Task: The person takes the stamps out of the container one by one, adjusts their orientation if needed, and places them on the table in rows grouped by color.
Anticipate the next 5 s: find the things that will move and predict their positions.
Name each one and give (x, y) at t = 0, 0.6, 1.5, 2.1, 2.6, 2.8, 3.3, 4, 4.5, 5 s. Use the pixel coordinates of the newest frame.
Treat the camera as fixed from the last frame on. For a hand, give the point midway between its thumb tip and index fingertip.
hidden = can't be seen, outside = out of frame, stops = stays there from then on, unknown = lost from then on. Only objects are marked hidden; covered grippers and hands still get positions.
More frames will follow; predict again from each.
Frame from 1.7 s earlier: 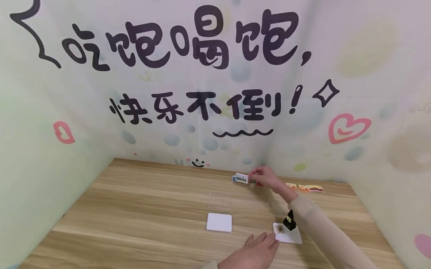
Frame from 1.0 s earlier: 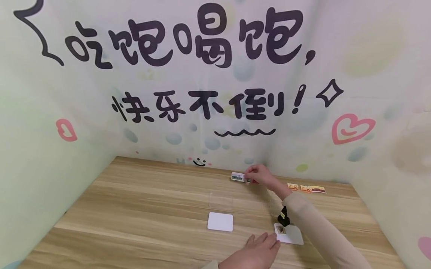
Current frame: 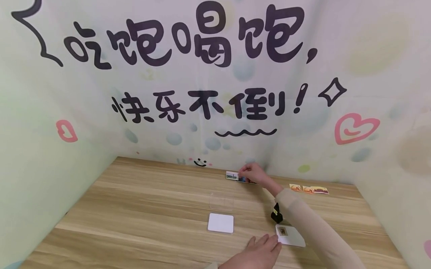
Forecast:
right hand: (238, 175) (236, 174) (235, 175) (235, 175) (234, 175) (234, 174) (237, 174) (245, 175) (247, 177) (250, 179)

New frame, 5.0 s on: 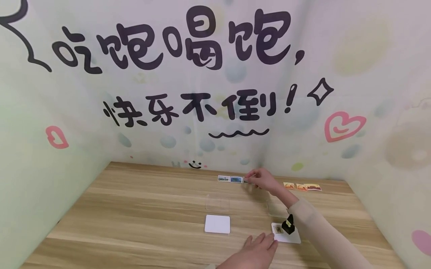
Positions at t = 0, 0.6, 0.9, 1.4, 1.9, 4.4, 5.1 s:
left hand: (276, 258) (276, 258) (276, 258) (276, 258) (277, 260) (274, 238) (274, 233)
right hand: (245, 179) (250, 183) (252, 184) (256, 185) (259, 189) (274, 207) (280, 218)

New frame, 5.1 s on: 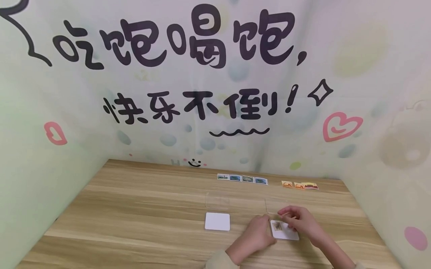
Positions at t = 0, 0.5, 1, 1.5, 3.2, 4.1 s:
right hand: (279, 216) (280, 221) (279, 224) (278, 226) (281, 224) (284, 220)

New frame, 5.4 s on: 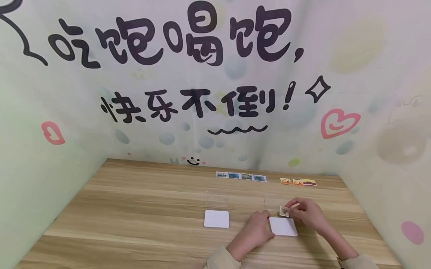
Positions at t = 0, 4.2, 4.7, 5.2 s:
cream stamp with brown picture: (284, 211) (280, 186) (280, 183) (278, 182)
right hand: (286, 209) (282, 183) (281, 182) (280, 180)

